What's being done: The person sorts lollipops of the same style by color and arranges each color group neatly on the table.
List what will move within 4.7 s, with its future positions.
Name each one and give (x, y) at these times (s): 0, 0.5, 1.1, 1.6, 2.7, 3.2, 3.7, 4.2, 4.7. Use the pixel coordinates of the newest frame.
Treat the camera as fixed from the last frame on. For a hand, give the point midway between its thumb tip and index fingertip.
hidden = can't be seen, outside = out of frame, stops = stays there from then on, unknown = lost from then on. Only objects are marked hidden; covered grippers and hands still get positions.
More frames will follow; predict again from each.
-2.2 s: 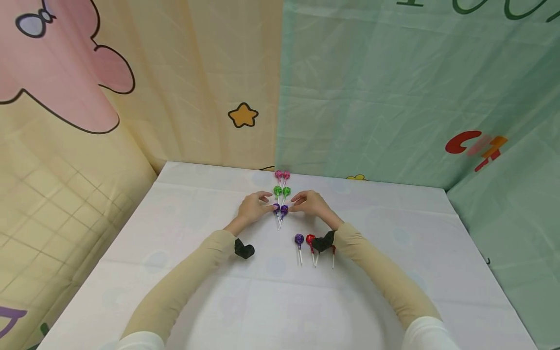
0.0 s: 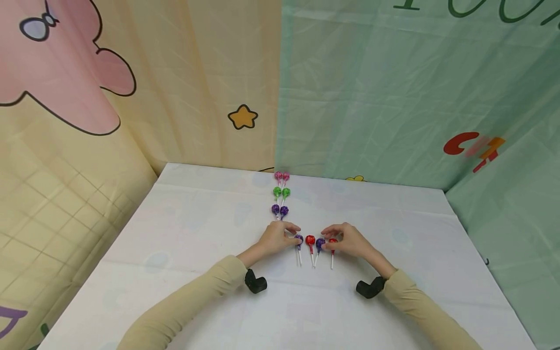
purple lollipop: (298, 242) (299, 242) (299, 242) (298, 242) (298, 228) (299, 215) (298, 209) (303, 210) (304, 210)
purple lollipop: (320, 245) (320, 245) (320, 244) (319, 244) (319, 231) (315, 217) (311, 210) stops
left hand: (300, 237) (300, 239) (300, 242) (299, 242) (298, 226) (297, 213) (298, 208) (301, 209) (302, 210)
right hand: (321, 242) (320, 244) (317, 246) (317, 246) (318, 230) (314, 216) (310, 209) stops

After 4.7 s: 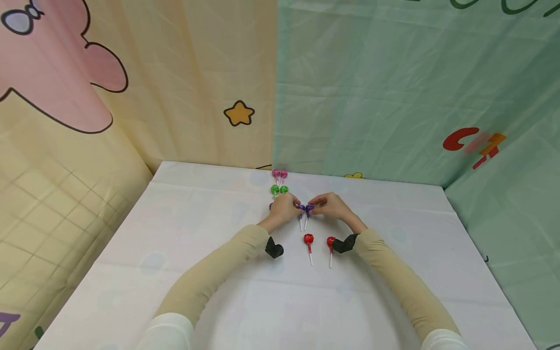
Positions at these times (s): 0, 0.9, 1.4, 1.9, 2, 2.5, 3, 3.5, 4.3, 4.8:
left hand: (300, 209) (300, 209) (298, 207) (298, 205) (297, 204) (304, 211) (310, 225) (310, 236) stops
right hand: (308, 209) (307, 211) (308, 210) (312, 208) (314, 208) (320, 214) (325, 226) (330, 239) stops

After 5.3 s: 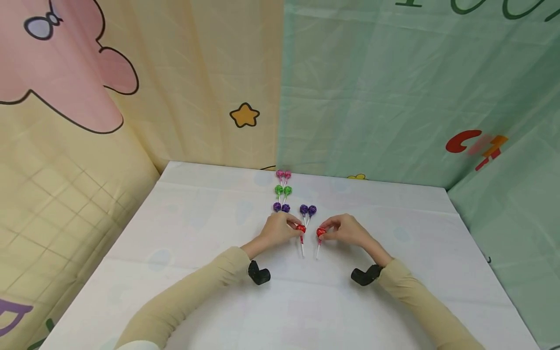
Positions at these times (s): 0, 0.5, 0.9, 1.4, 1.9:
red lollipop: (301, 231) (290, 229) (282, 228) (275, 230) (277, 230)
red lollipop: (320, 234) (305, 229) (295, 228) (288, 230) (286, 230)
left hand: (301, 231) (290, 228) (281, 227) (274, 229) (275, 228)
right hand: (320, 235) (303, 230) (293, 229) (286, 230) (284, 230)

